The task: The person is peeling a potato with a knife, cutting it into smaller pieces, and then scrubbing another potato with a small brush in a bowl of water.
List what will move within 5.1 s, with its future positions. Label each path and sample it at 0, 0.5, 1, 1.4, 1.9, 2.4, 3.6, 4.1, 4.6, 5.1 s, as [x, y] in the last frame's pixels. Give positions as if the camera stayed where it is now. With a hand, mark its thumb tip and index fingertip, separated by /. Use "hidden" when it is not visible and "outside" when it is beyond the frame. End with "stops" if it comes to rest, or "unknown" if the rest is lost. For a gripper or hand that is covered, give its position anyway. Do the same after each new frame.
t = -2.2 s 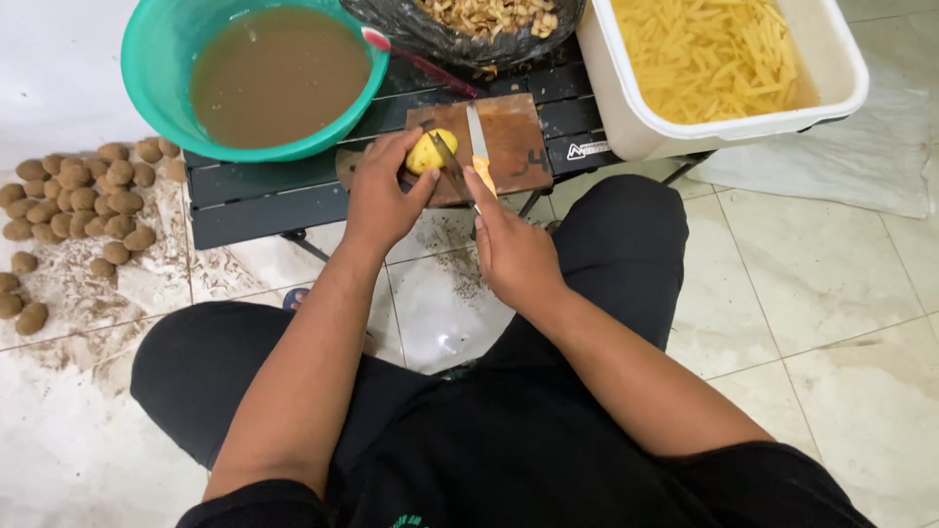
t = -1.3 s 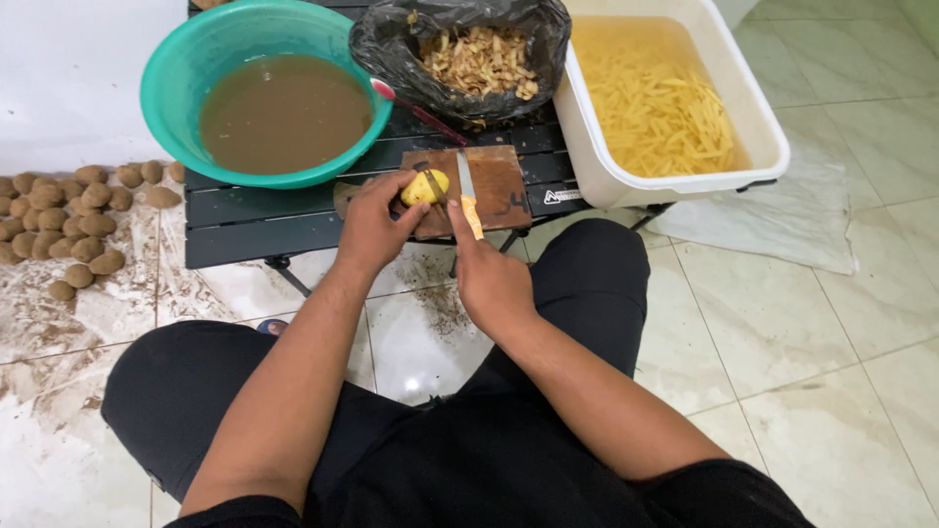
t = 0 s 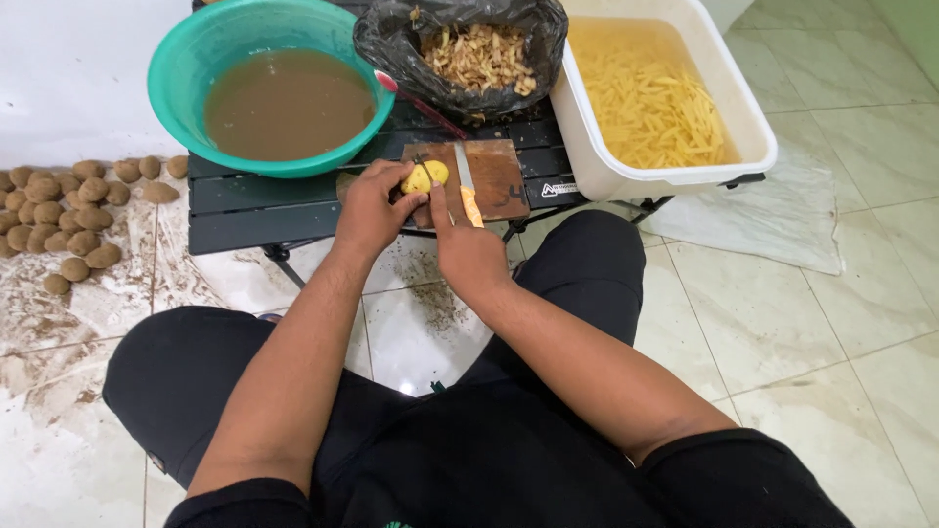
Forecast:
peeled potato half: [415, 180] [413, 180] [406, 178] [406, 176] [426, 166] [286, 113] [297, 139] [319, 137] [319, 142] [279, 93]
peeled potato half: [436, 172] [436, 173] [437, 180] [437, 180] [437, 180] [440, 175] [285, 23] stops
metal peeler knife: [427, 175] [427, 177] [462, 188] [510, 168] [499, 145] [480, 119] stops
pink toothbrush: [420, 104] [420, 104] [420, 104] [420, 104] [420, 104] [420, 104] [425, 100] [409, 106] [333, 88] [358, 90]
left hand: [423, 195]/[411, 165] [424, 197]/[411, 166] [414, 191]/[404, 151] [413, 192]/[401, 151] [432, 186]/[425, 149] [307, 126]/[283, 107] [306, 150]/[284, 141] [306, 141]/[296, 131] [315, 153]/[313, 142] [296, 119]/[273, 74]
right hand: [450, 234]/[438, 183] [444, 227]/[436, 179] [465, 200]/[467, 161] [513, 185]/[513, 157] [483, 199]/[492, 186] [455, 188]/[456, 163] [443, 97]/[444, 91] [409, 101]/[410, 93] [358, 77]/[361, 91] [377, 90]/[364, 90]

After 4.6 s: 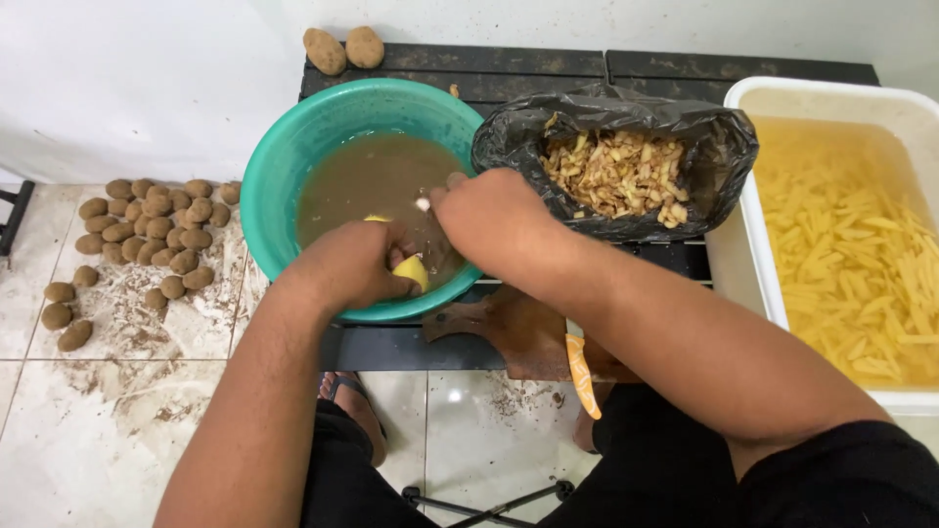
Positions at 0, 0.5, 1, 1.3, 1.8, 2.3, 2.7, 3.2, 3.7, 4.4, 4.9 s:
peeled potato half: [411, 273] [375, 223] [386, 221] [388, 223] [387, 216] [394, 208] [399, 206] [406, 216] [391, 210] [390, 203] [377, 198]
pink toothbrush: [436, 205] [463, 210] [433, 249] [447, 248] [445, 245] [446, 250] [456, 243] [451, 246] [454, 248] [454, 241] [478, 222]
left hand: [404, 291]/[404, 267] [389, 258]/[372, 197] [423, 250]/[407, 208] [423, 251]/[407, 209] [414, 239]/[384, 195] [406, 228]/[398, 192] [404, 222]/[403, 198] [397, 220]/[414, 192] [397, 221]/[392, 189] [393, 224]/[392, 185] [386, 226]/[378, 188]
right hand: [468, 206]/[469, 221] [488, 226]/[471, 218] [469, 285]/[445, 240] [478, 283]/[450, 235] [480, 282]/[451, 236] [477, 278]/[449, 232] [484, 276]/[460, 228] [484, 273]/[460, 234] [487, 277]/[464, 237] [487, 267]/[462, 230] [502, 252]/[488, 223]

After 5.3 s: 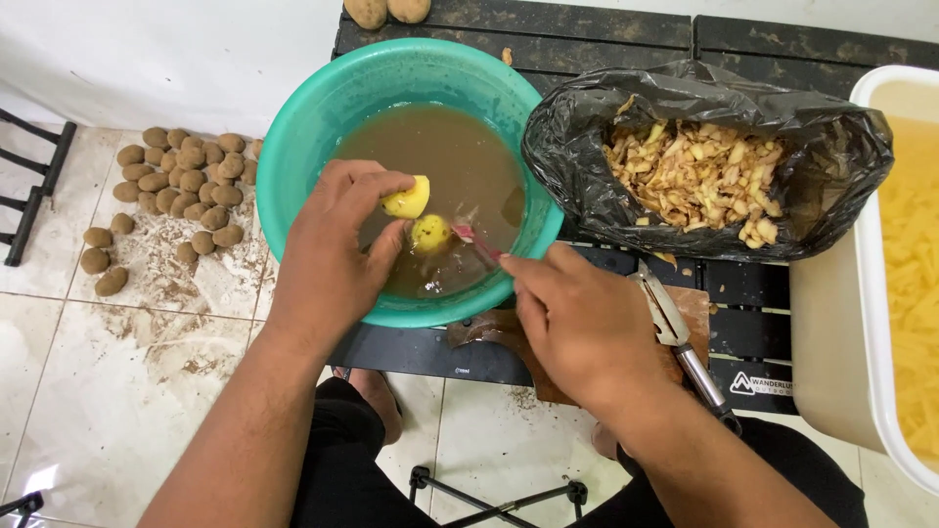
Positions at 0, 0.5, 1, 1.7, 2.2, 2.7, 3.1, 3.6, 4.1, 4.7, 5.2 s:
peeled potato half: [406, 197] [385, 187] [395, 198] [405, 207] [404, 209] [410, 214] [408, 212] [410, 212] [409, 212] [405, 218] [405, 221]
pink toothbrush: [496, 260] [490, 233] [475, 240] [481, 243] [454, 272] [462, 266] [457, 273] [455, 275] [460, 266] stops
left hand: [402, 226]/[410, 185] [397, 211]/[388, 174] [409, 219]/[400, 182] [435, 223]/[408, 188] [432, 226]/[404, 191] [429, 233]/[410, 197] [433, 231]/[409, 198] [432, 233]/[410, 200] [434, 235]/[410, 196] [436, 234]/[412, 211] [436, 234]/[418, 211]
right hand: [522, 290]/[502, 258] [533, 285]/[516, 239] [513, 298]/[490, 245] [522, 298]/[499, 251] [498, 322]/[469, 278] [507, 311]/[476, 273] [501, 320]/[470, 276] [505, 318]/[471, 278] [500, 315]/[475, 273] [500, 317]/[470, 271] [498, 314]/[479, 266]

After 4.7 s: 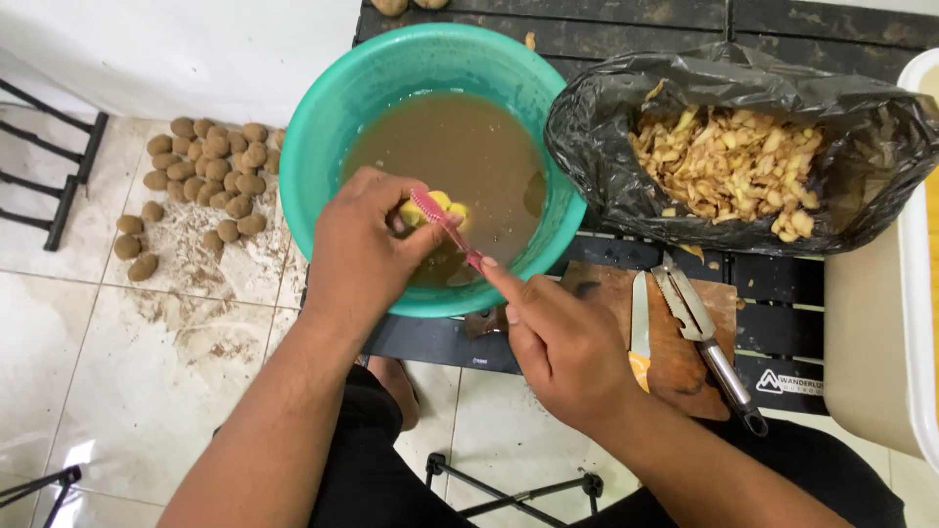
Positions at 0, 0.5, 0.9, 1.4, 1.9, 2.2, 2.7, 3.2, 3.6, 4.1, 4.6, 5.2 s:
peeled potato half: [424, 208] [424, 211] [420, 210] [422, 207] [429, 209] [426, 199] [422, 193] [424, 188] [430, 188] [415, 173] [423, 185] [428, 188]
pink toothbrush: [475, 258] [480, 253] [481, 254] [481, 253] [500, 246] [509, 231] [505, 231] [508, 232] [515, 227] [501, 239] [514, 227] [486, 247]
left hand: [454, 224]/[431, 201] [454, 224]/[437, 201] [454, 225]/[433, 200] [450, 223]/[433, 198] [457, 224]/[438, 198] [451, 215]/[432, 181] [435, 204]/[423, 179] [420, 192]/[426, 165] [422, 196]/[428, 156] [432, 198]/[415, 148] [438, 209]/[428, 163] [447, 210]/[422, 161]
right hand: [518, 308]/[489, 262] [517, 306]/[497, 257] [521, 299]/[500, 252] [518, 299]/[501, 250] [532, 284]/[510, 242] [543, 270]/[525, 226] [544, 280]/[523, 237] [548, 281]/[529, 237] [554, 276]/[537, 232] [542, 294]/[524, 245] [548, 282]/[536, 231] [527, 303]/[505, 252]

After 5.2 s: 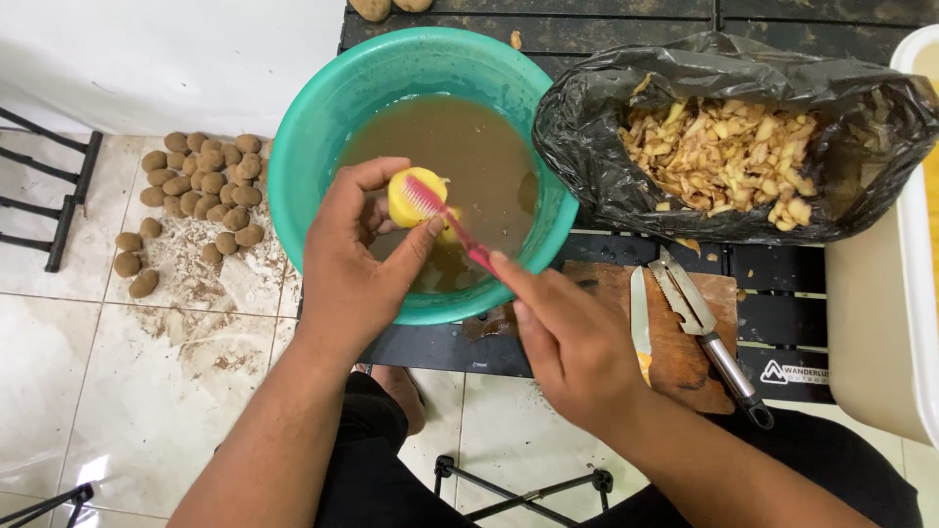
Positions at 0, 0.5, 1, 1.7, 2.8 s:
peeled potato half: [417, 197] [410, 192] [428, 198] [436, 204] [430, 198]
pink toothbrush: [478, 254] [514, 224] [483, 257] [506, 228] [526, 246]
left hand: [436, 218]/[409, 170] [431, 216]/[399, 169] [441, 223]/[420, 186] [441, 228]/[433, 191] [446, 226]/[430, 181]
right hand: [522, 308]/[497, 257] [550, 282]/[529, 228] [523, 312]/[502, 264] [542, 284]/[523, 229] [562, 269]/[530, 240]

